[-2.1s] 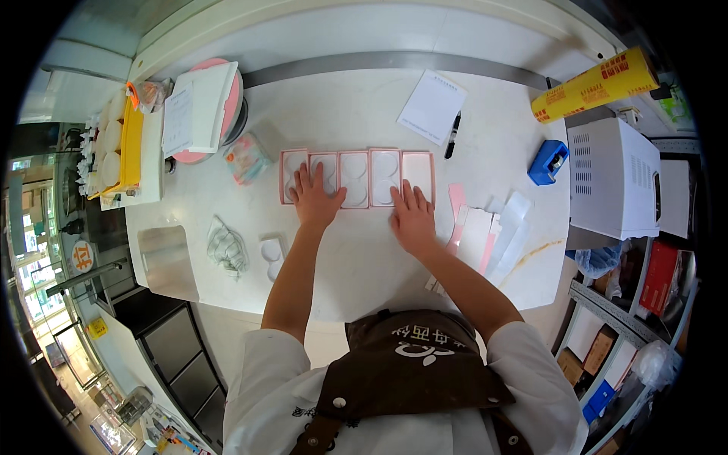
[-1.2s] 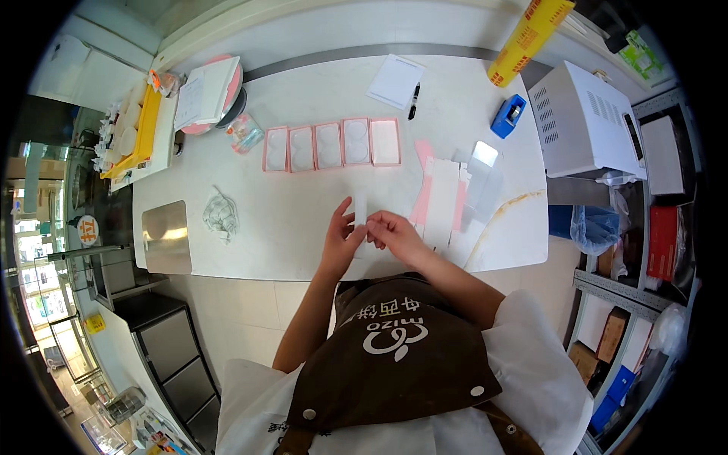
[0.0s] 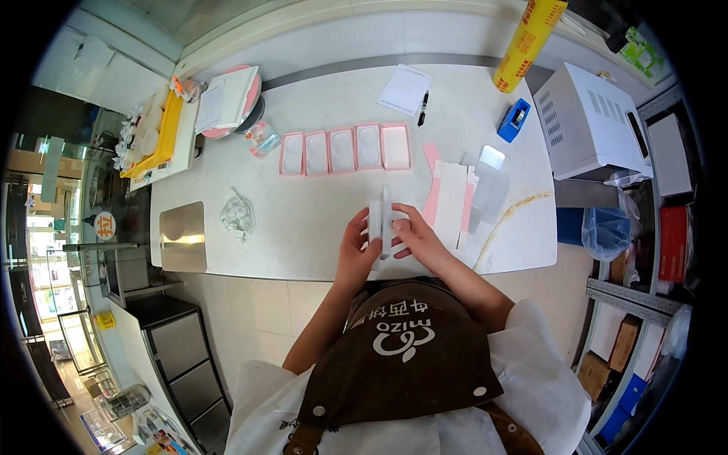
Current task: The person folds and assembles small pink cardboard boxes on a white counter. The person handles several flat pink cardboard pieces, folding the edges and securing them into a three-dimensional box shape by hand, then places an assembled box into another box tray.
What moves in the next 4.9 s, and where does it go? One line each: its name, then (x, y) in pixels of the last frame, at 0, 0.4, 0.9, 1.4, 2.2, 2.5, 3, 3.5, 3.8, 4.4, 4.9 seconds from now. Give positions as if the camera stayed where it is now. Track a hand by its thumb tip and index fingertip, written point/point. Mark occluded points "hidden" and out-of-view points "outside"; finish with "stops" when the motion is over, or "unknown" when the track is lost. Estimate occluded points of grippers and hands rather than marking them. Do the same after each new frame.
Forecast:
translucent two-cup plastic insert: (387, 221) (414, 195) (394, 150) (398, 159) (393, 165) (392, 165) (388, 164) (392, 153) stops
stack of translucent plastic inserts: (374, 226) (370, 212) (402, 203) (409, 196) (399, 208) (384, 205) (386, 202) (375, 198) (386, 215) (374, 238) (334, 221)
open pink box tray: (396, 147) (396, 147) (396, 147) (394, 151) (394, 164) (393, 164) (388, 163) (392, 153) stops
left hand: (377, 241)/(367, 211) (374, 218)/(367, 199) (399, 200)/(398, 190) (403, 189)/(409, 189) (399, 209)/(400, 202) (387, 201)/(388, 195) (387, 200)/(392, 195) (380, 198)/(372, 184) (391, 217)/(381, 197) (374, 238)/(365, 225) (350, 230)/(334, 212)
right hand: (393, 226)/(392, 212) (415, 191)/(416, 184) (401, 147)/(405, 127) (406, 144)/(400, 131) (400, 146)/(406, 139) (393, 147)/(395, 137) (387, 150)/(396, 139) (394, 162)/(398, 168) (395, 205)/(393, 212) (385, 231)/(384, 240) (444, 215)/(455, 211)

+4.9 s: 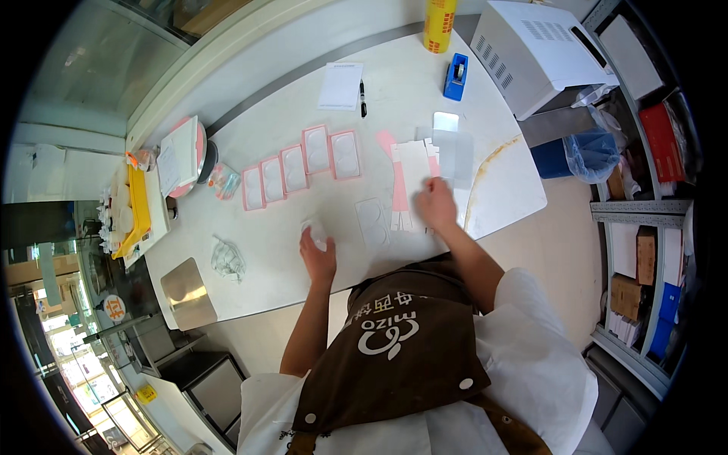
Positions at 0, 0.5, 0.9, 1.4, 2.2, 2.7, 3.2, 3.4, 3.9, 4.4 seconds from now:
foldable pink and white cardboard box: (414, 181) (422, 180) (415, 189) (364, 192) (330, 218) (330, 222) (328, 231) (326, 233) (327, 241) (326, 251)
left hand: (331, 240)/(310, 228) (405, 200)/(399, 192) (386, 192)/(392, 195) (350, 205)/(329, 183) (334, 236)/(300, 195) (302, 233)/(304, 204) (303, 236)/(306, 212) (303, 243)/(301, 222) (307, 263)/(298, 241) (304, 268)/(292, 239)
right hand: (417, 195)/(427, 188) (432, 195)/(440, 189) (432, 203)/(431, 200) (392, 217)/(391, 183) (376, 206)/(364, 166) (370, 217)/(344, 189) (373, 228)/(342, 216) (373, 230)/(342, 220) (374, 238)/(344, 233) (378, 248)/(347, 245)

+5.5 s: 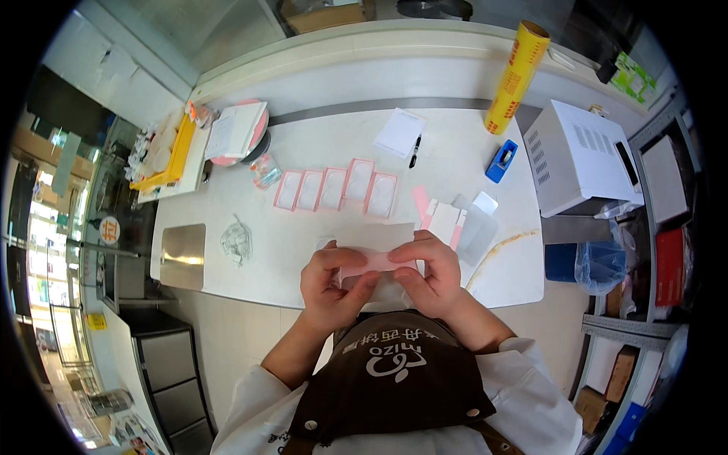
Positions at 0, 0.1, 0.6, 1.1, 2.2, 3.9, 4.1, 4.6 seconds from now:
blue tape dispenser: (502, 160) (502, 160) (502, 160) (502, 160) (502, 160) (502, 159) (503, 162) (490, 213)
foldable pink and white cardboard box: (375, 273) (372, 279) (341, 291) (322, 313) (458, 351) (430, 237) (435, 235) (359, 229)
left hand: (375, 274)/(355, 261) (373, 279)/(353, 265) (321, 273)/(321, 258) (310, 284)/(309, 276) (437, 308)/(438, 305) (398, 259)/(400, 262) (408, 258)/(412, 259) (342, 266)/(350, 269)
right hand: (395, 268)/(393, 255) (394, 270)/(390, 258) (346, 267)/(343, 247) (329, 288)/(330, 277) (453, 323)/(459, 317) (482, 175)/(506, 173) (493, 177)/(504, 172) (495, 232)/(501, 219)

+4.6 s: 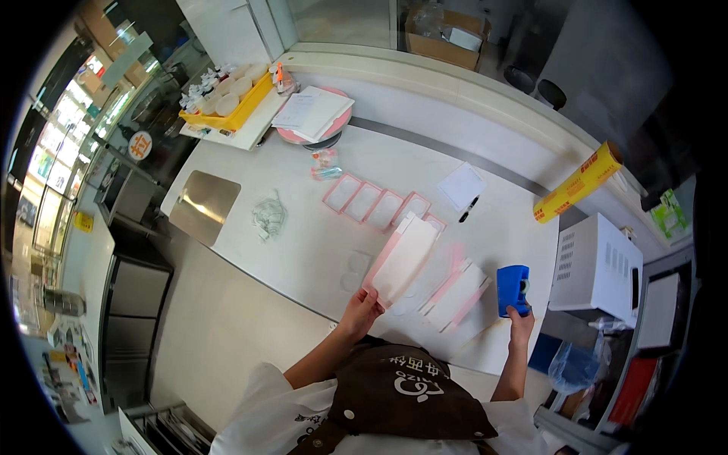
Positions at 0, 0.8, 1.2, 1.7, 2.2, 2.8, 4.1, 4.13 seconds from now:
blue tape dispenser: (513, 290) (281, 172) (264, 107) (259, 103) stops
foldable pink and white cardboard box: (402, 260) (229, 237) (198, 224) (197, 188) (267, 259) (375, 395) (493, 327) (496, 326)
left hand: (373, 287)/(378, 292) (210, 259)/(224, 253) (183, 245)/(193, 240) (185, 216)/(188, 207) (249, 260)/(264, 233) (384, 372)/(401, 365) (484, 315)/(483, 309) (487, 316)/(485, 310)
right hand: (509, 307)/(517, 298) (294, 184)/(304, 182) (264, 116)/(282, 113) (227, 158)/(240, 146) (277, 275)/(296, 253) (390, 407)/(406, 397) (511, 325)/(513, 310) (514, 324)/(515, 310)

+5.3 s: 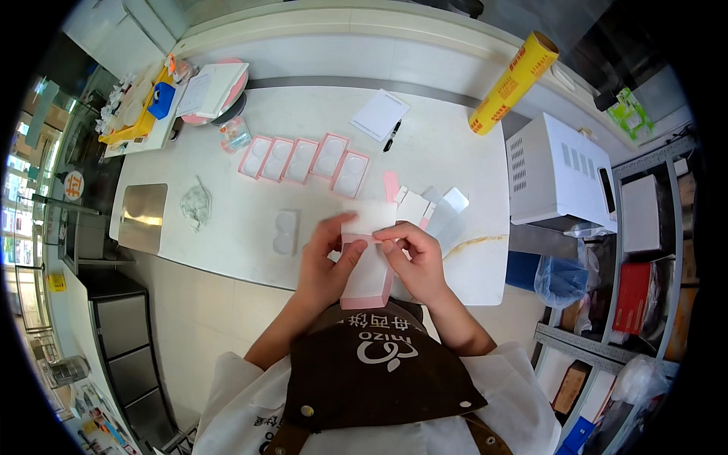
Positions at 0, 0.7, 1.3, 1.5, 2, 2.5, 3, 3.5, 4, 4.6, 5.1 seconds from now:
foldable pink and white cardboard box: (369, 259) (369, 290) (371, 277) (369, 268) (374, 263) (367, 262) (367, 260) (367, 264) (371, 263) (364, 211) (383, 213)
left hand: (363, 242)/(360, 229) (360, 253)/(359, 245) (357, 243)/(359, 234) (354, 231)/(355, 225) (354, 228)/(348, 227) (346, 227)/(339, 224) (348, 231)/(341, 229) (344, 234)/(337, 233) (343, 236)/(338, 233) (343, 213)/(332, 201) (374, 244)/(370, 211)
right hand: (387, 244)/(380, 238) (378, 254)/(378, 245) (378, 247)/(377, 235) (374, 233)/(374, 225) (369, 236)/(375, 228) (366, 249)/(366, 234) (369, 250)/(367, 235) (370, 258)/(364, 238) (377, 261)/(368, 238) (377, 253)/(376, 226) (389, 241)/(372, 214)

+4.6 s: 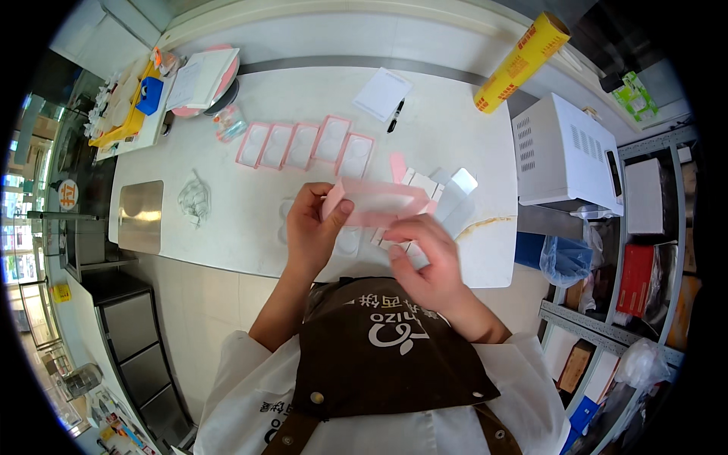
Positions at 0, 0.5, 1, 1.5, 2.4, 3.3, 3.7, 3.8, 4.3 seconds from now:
foldable pink and white cardboard box: (375, 202) (399, 206) (391, 189) (396, 200) (373, 238) (408, 229) (387, 197) (388, 192) (371, 221)
translucent two-cup plastic insert: (348, 241) (348, 241) (348, 241) (348, 241) (348, 241) (367, 216) (385, 199) (387, 194) (374, 220)
left hand: (352, 206)/(340, 193) (389, 240)/(385, 206) (387, 237)/(381, 218) (385, 233)/(382, 208) (345, 211)/(350, 204) (361, 235)/(349, 205) (390, 231)/(377, 196) (388, 228)/(377, 194) (367, 216)/(348, 183)
right hand: (392, 248)/(391, 221) (406, 237)/(386, 207) (400, 235)/(381, 215) (392, 221)/(391, 196) (387, 235)/(382, 226) (412, 235)/(413, 216) (408, 196)/(391, 182) (404, 198)/(389, 182) (374, 228)/(367, 209)

